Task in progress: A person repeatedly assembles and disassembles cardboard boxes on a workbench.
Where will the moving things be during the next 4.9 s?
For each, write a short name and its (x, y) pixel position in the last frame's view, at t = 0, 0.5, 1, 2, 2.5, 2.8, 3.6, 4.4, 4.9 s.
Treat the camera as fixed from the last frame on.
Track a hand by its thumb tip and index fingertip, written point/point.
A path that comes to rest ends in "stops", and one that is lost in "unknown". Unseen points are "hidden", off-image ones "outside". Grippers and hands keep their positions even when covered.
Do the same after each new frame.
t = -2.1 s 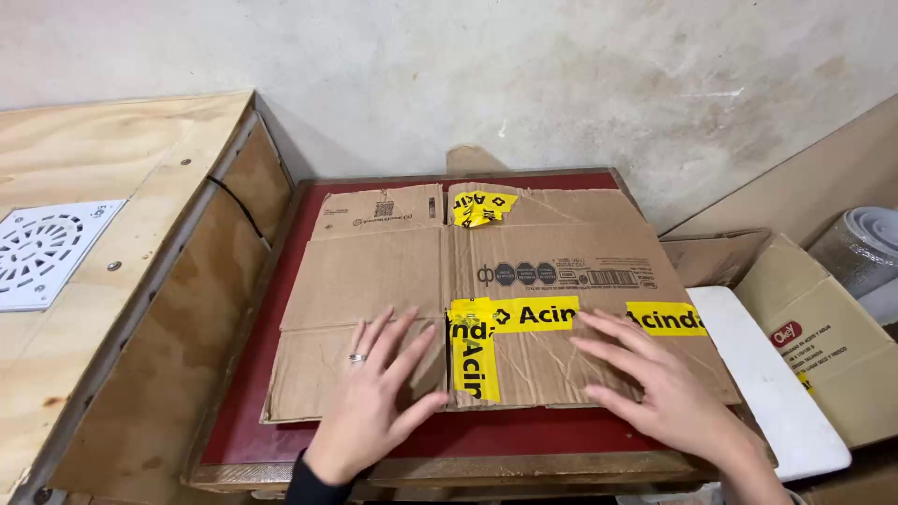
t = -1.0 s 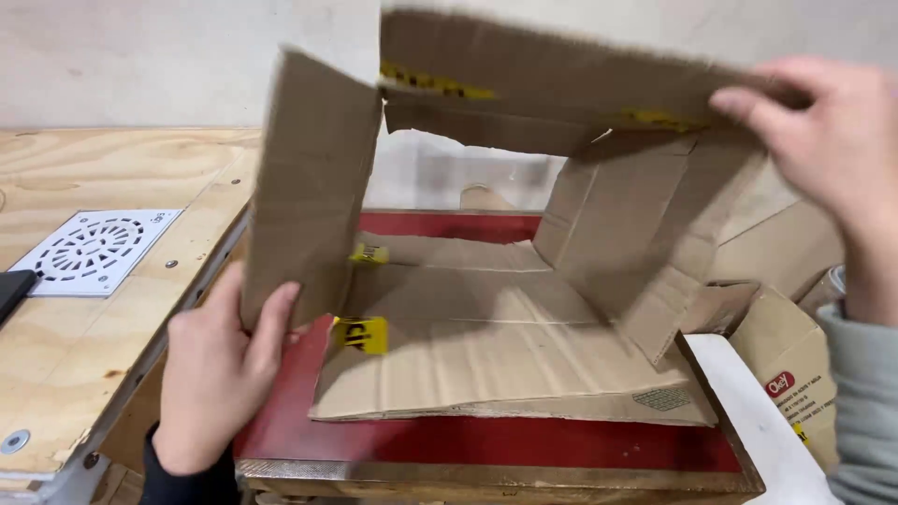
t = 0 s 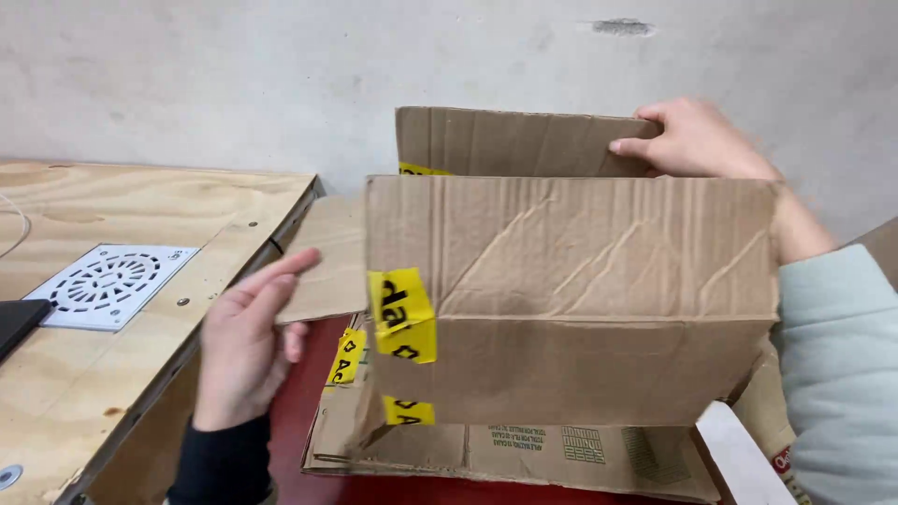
brown cardboard box with yellow tape and black print: (554, 288) (505, 350) (506, 354) (508, 348) (509, 348) (505, 349) (495, 335) (512, 339) (515, 336)
left hand: (292, 281)/(308, 254) (282, 338)/(306, 316) (403, 382)/(395, 324) (407, 391)/(398, 340) (414, 390)/(403, 344) (413, 387)/(405, 349) (409, 381)/(404, 347) (443, 291)/(451, 289) (406, 253)/(417, 265)
right hand: (608, 146)/(627, 159) (551, 224)/(573, 232) (535, 271)/(541, 264) (672, 245)/(646, 221) (620, 258)/(613, 192) (576, 284)/(567, 233) (555, 182)/(569, 190) (450, 320)/(457, 298) (485, 310)/(478, 302)

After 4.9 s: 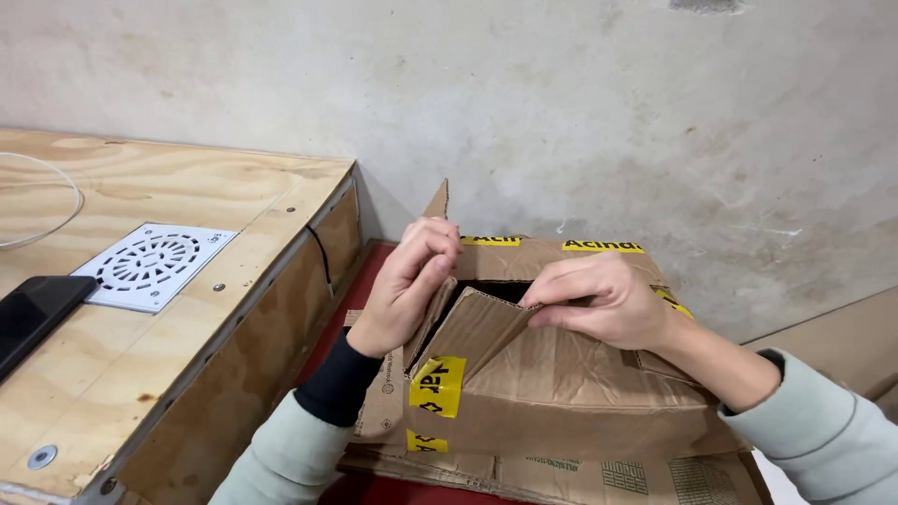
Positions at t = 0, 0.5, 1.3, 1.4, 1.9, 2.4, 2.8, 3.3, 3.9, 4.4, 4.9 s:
brown cardboard box with yellow tape and black print: (561, 358) (557, 348) (610, 258) (589, 290) (555, 372) (555, 364) (549, 360) (548, 363) (552, 370) (551, 369) (558, 360)
left hand: (444, 256)/(454, 269) (379, 245)/(387, 222) (431, 372)/(390, 251) (409, 401)/(370, 283) (431, 426)/(418, 377) (430, 428)/(422, 386) (429, 419)/(420, 383) (440, 421)/(437, 360) (441, 289)/(448, 300) (462, 283)/(470, 272) (382, 278)/(407, 292)
right hand: (527, 324)/(520, 315) (580, 295)/(555, 272) (793, 333)/(785, 288) (738, 393)/(756, 327) (833, 355)/(800, 302) (641, 268)/(638, 230) (650, 163)/(626, 188) (630, 336)/(604, 312) (490, 344)/(499, 315) (513, 326)/(496, 291) (671, 271)/(670, 230)

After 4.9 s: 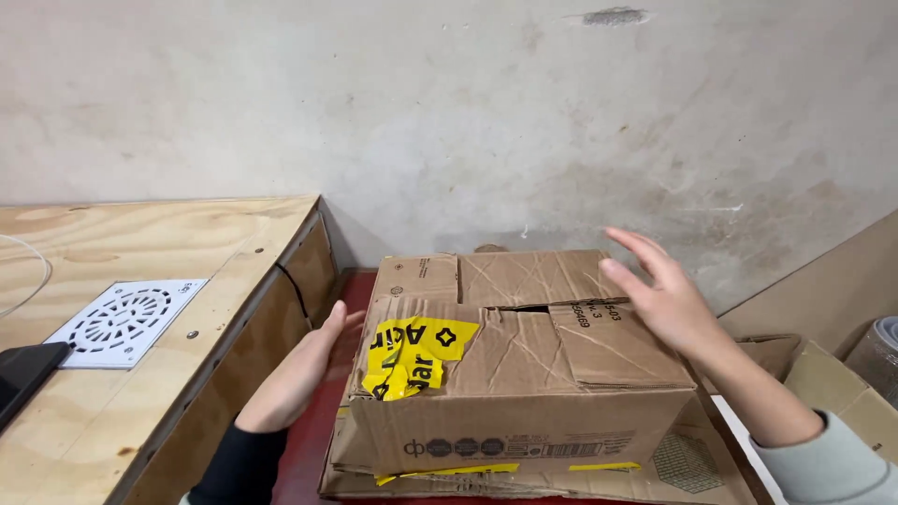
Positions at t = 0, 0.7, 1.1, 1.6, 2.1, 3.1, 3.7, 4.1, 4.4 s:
brown cardboard box with yellow tape and black print: (516, 358) (865, 354) outside outside (827, 465) (749, 474) stops
CadaDía mayonnaise cardboard box: (617, 477) (617, 477) (617, 477) (617, 477) (617, 477) (503, 380) (465, 346) (435, 353) (464, 395)
left hand: (342, 304)/(374, 313) (682, 317)/(668, 219) (839, 440)/(858, 370) (765, 467)/(809, 434) outside (408, 472)/(362, 405) (367, 416)/(350, 380) (283, 401)/(249, 339) (356, 390)/(343, 340)
right hand: (602, 263)/(602, 226) outside outside outside outside outside/(704, 431) (760, 232)/(758, 224) (622, 207)/(650, 225) (554, 261)/(587, 273)

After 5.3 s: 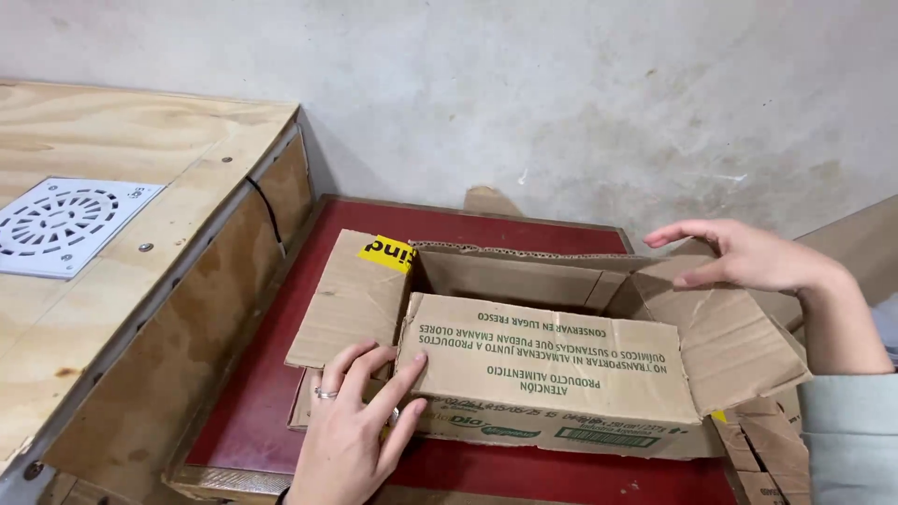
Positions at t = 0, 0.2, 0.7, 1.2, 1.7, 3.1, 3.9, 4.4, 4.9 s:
CadaDía mayonnaise cardboard box: (547, 351) (543, 351) (527, 357) (541, 356) (531, 355) (559, 271) (498, 340) stops
left hand: (420, 401)/(424, 355) (434, 403)/(427, 364) (438, 399)/(426, 359) (496, 377)/(511, 364) (430, 293)/(441, 300) (397, 349)/(369, 252) (381, 389)/(385, 346) stops
right hand: (677, 284)/(646, 246) (646, 270)/(639, 248) (592, 267)/(600, 258) (509, 355)/(518, 341) (519, 358)/(511, 325) (754, 312)/(748, 292) (694, 325)/(683, 300) (594, 271)/(578, 222) (562, 221)/(589, 197)

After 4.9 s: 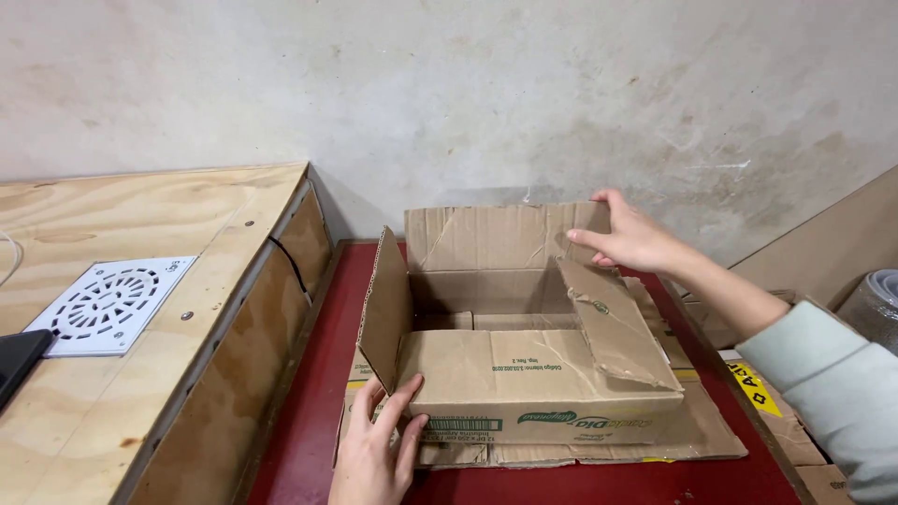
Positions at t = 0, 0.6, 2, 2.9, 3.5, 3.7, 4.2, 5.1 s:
CadaDía mayonnaise cardboard box: (526, 351) (544, 359) (563, 344) outside (892, 415) (878, 402) (835, 396) (835, 396)
Natura cardboard box: (547, 446) (547, 446) (547, 446) (547, 446) (547, 446) (547, 446) (554, 359) (564, 345)
left hand: (421, 420)/(418, 380) (460, 367)/(479, 334) (408, 305)/(428, 283) (537, 417)/(520, 335) (460, 437)/(462, 384) (441, 442)/(435, 390) (417, 472)/(388, 395) (373, 381)/(368, 368)
right hand: (566, 233)/(589, 206) (497, 351)/(484, 315) (552, 304)/(537, 303) outside outside outside (685, 471)/(687, 382) (737, 246)/(734, 234)

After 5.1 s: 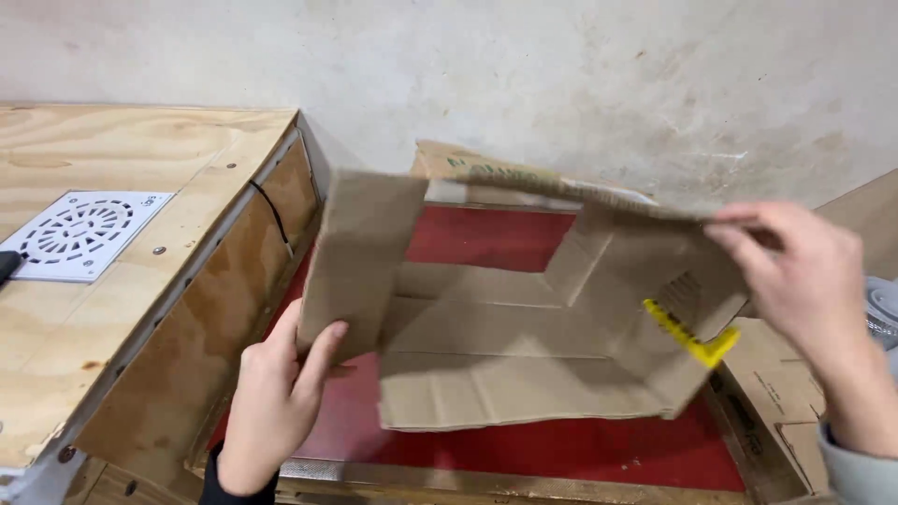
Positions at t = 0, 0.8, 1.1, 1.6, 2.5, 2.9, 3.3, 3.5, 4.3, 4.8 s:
Natura cardboard box: (512, 295) (510, 272) (518, 311) (512, 326) (502, 337) (511, 336) (502, 337) (497, 337) (502, 329) (502, 329)
left hand: (339, 331)/(336, 319) (314, 305)/(310, 240) (334, 331)/(345, 296) (411, 390)/(412, 355) (423, 391)/(421, 363) (434, 374)/(459, 334) (429, 327)/(435, 317) (418, 317)/(423, 312) (439, 330)/(449, 313) (410, 323)/(424, 281)
right hand: (717, 231)/(716, 219) (597, 164)/(640, 177) (589, 203)/(626, 214) (557, 208)/(589, 221) (560, 327)/(557, 281) (510, 355)/(488, 318) (446, 356)/(453, 315) (452, 351)/(448, 312) (472, 328)/(449, 317) (587, 357)/(577, 333)

